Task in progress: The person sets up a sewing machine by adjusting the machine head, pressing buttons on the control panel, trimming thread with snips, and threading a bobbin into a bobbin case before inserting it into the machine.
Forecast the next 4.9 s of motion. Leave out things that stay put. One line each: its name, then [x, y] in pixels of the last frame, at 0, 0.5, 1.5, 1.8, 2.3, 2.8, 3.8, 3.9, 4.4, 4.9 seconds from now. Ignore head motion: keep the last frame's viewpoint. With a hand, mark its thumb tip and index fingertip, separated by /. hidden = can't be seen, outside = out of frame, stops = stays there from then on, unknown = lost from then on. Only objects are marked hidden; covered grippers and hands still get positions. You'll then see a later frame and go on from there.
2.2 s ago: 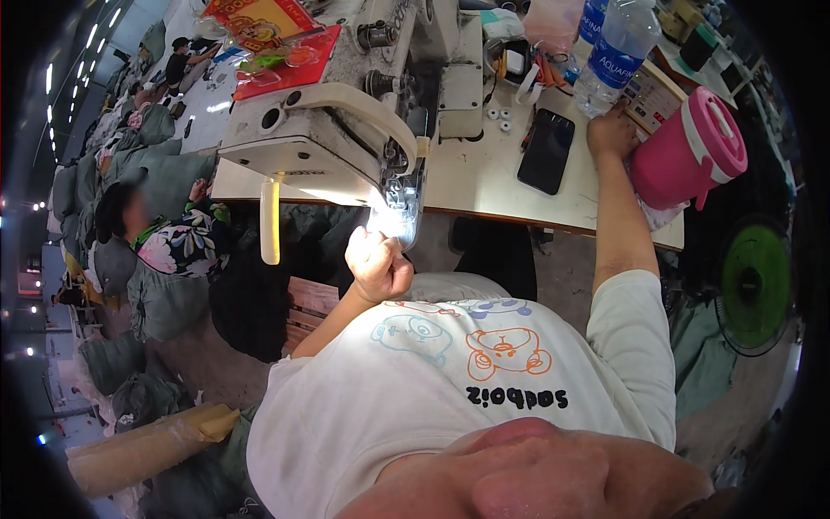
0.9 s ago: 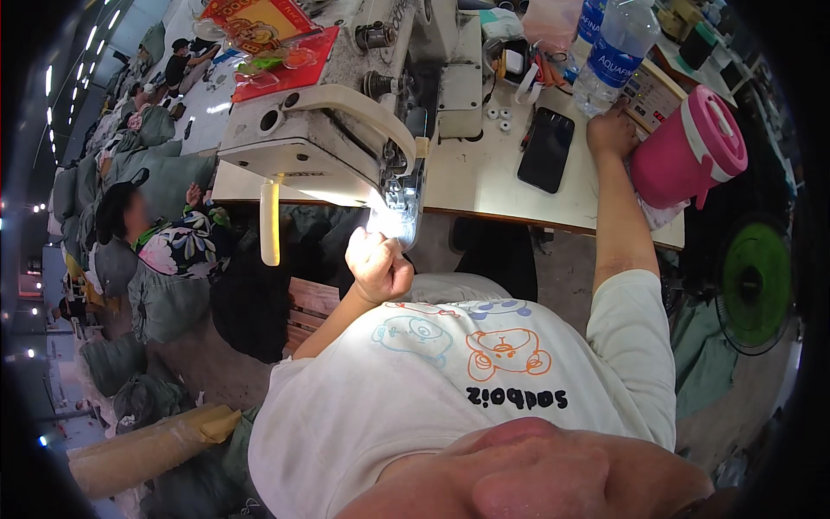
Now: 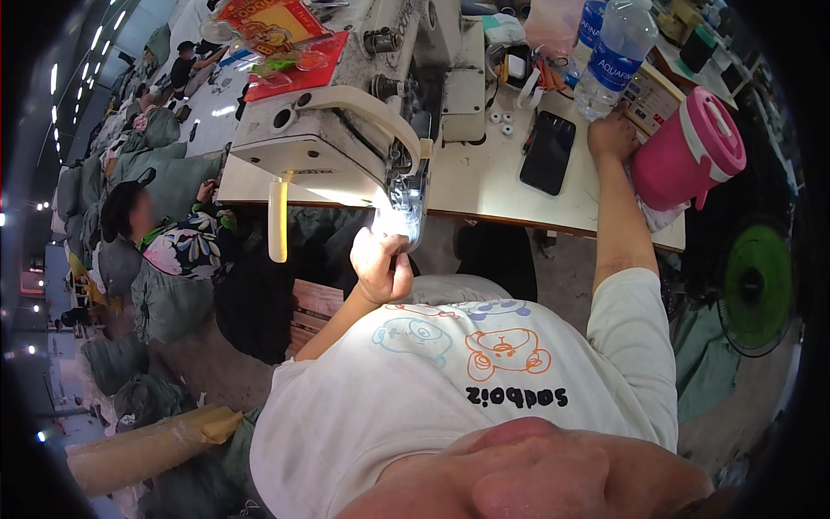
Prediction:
red-handled thread snips: hidden hidden hidden hidden [340, 153] [307, 135] outside outside [239, 22] [249, 76]
left hand: [401, 255]/[405, 245] [406, 251]/[397, 247] [409, 257]/[399, 248] [404, 262]/[395, 253] [344, 162]/[331, 153] [304, 146]/[308, 139] outside outside [238, 32]/[251, 33] [247, 81]/[259, 78]
right hand: [607, 119]/[627, 103] [607, 120]/[621, 112] [381, 12]/[365, 2] outside [570, 51]/[550, 25] outside outside outside outside outside

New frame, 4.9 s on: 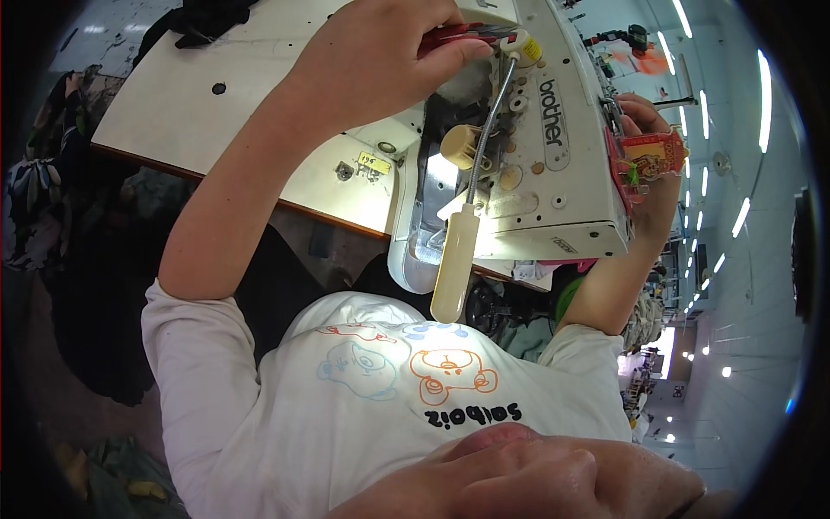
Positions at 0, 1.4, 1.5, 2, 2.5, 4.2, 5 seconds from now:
red-handled thread snips: [469, 34] [317, 124] [319, 127] [322, 129] [316, 117] hidden hidden
left hand: [485, 49]/[457, 42] [320, 132]/[313, 136] [321, 134]/[313, 136] [324, 138]/[314, 138] [315, 126]/[310, 127] [296, 181]/[291, 152] [337, 179]/[331, 162]
right hand: [624, 126]/[620, 104] [635, 126]/[626, 109] [641, 132]/[631, 113] [642, 130]/[626, 113] [663, 152]/[656, 123] [464, 296]/[461, 293] [481, 264]/[480, 257]

